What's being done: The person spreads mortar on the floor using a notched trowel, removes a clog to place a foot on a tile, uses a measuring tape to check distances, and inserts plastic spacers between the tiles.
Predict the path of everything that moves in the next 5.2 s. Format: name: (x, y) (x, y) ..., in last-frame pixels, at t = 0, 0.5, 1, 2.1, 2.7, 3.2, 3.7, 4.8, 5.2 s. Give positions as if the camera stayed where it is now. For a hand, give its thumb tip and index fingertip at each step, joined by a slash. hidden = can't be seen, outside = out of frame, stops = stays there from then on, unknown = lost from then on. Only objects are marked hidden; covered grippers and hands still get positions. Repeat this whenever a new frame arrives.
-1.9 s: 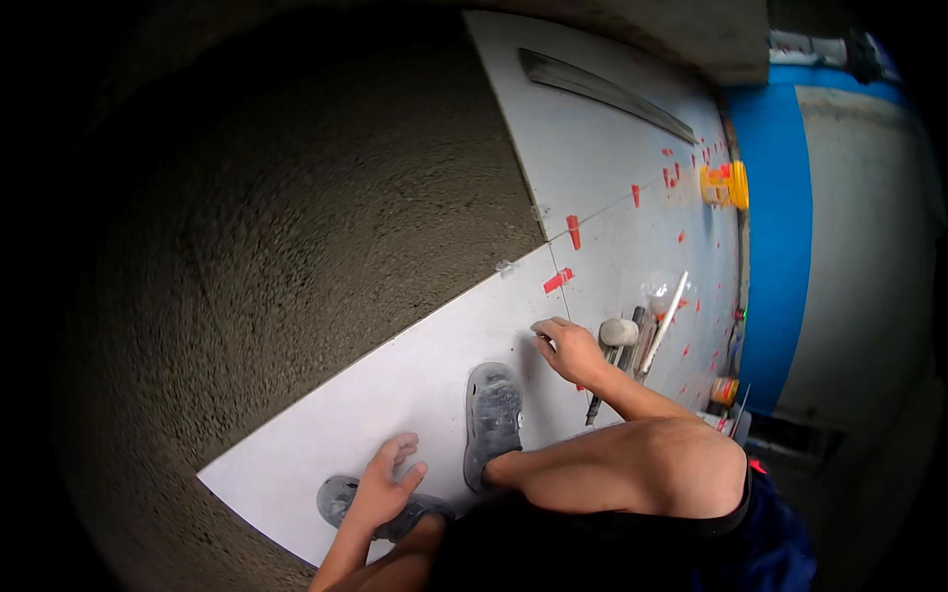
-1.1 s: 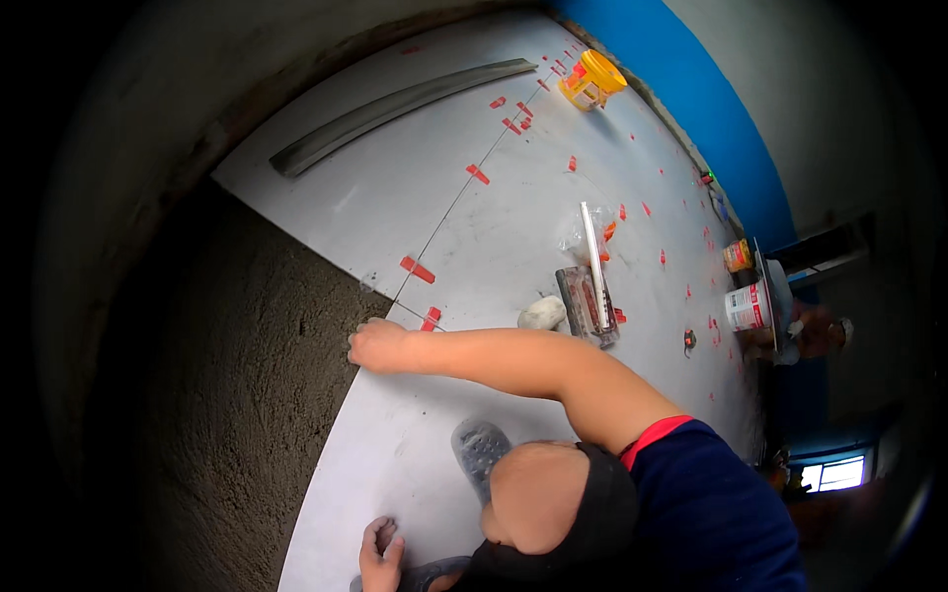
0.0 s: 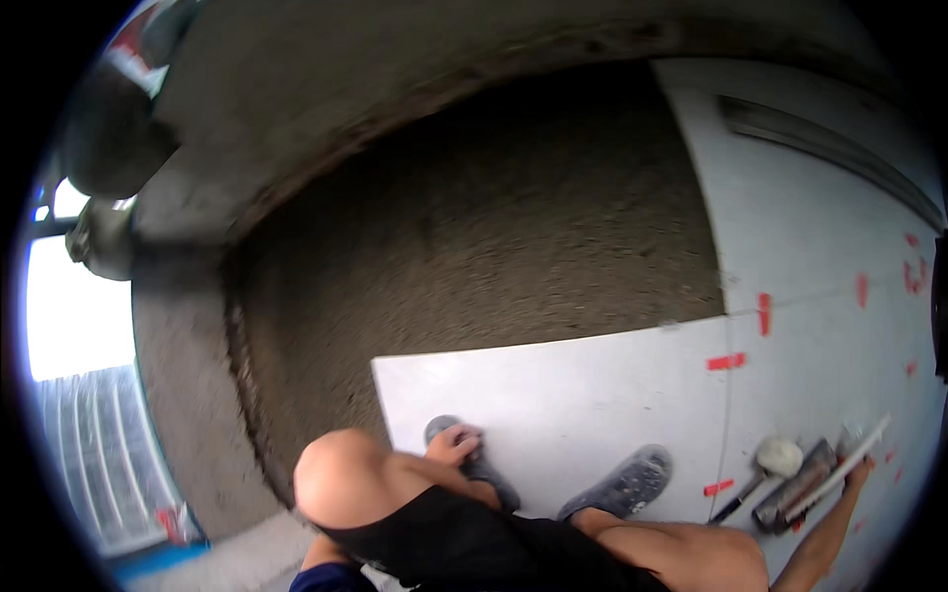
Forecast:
left hand: (475, 440)/(479, 437) (486, 457)/(488, 444) (532, 450)/(539, 435) (554, 455)/(564, 434) (536, 464)/(545, 448) (521, 455)/(527, 450) (491, 442)/(494, 439) (519, 459)/(520, 453) (520, 429)/(523, 424)
right hand: (864, 443)/(869, 440) (870, 444)/(877, 453) (740, 312)/(739, 313) (411, 364)/(411, 361) (431, 378)/(432, 366) (879, 463)/(875, 464) (845, 470)/(849, 466) (835, 441)/(831, 442) (523, 415)/(523, 403)

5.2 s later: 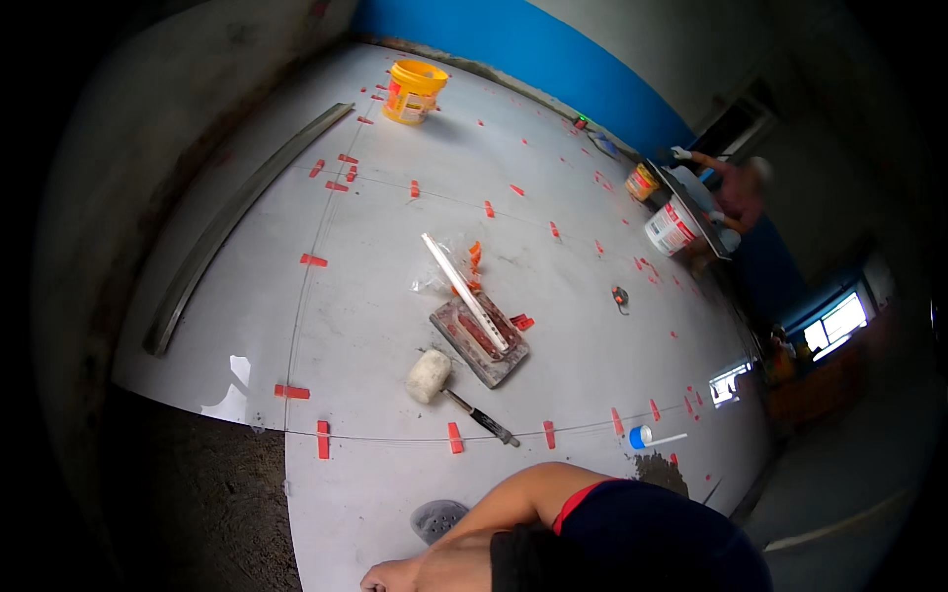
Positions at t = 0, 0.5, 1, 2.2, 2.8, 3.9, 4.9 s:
right hand: outside outside (447, 547)/(450, 544) outside/(393, 589) (457, 569)/(432, 564) stops

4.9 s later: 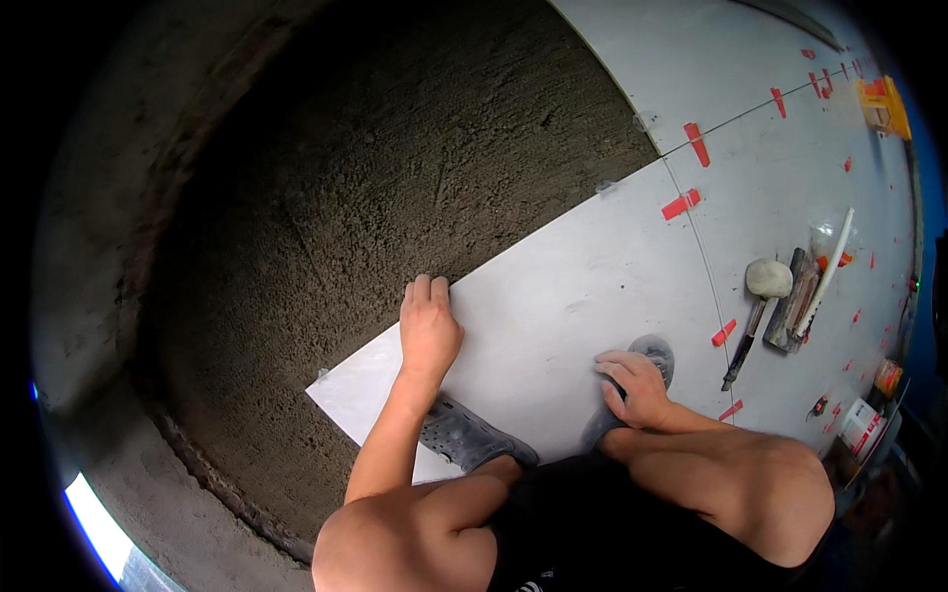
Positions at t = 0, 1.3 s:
left hand: (437, 311)/(442, 296) (532, 393)/(528, 386)
right hand: (609, 385)/(602, 368) (634, 344)/(629, 318)

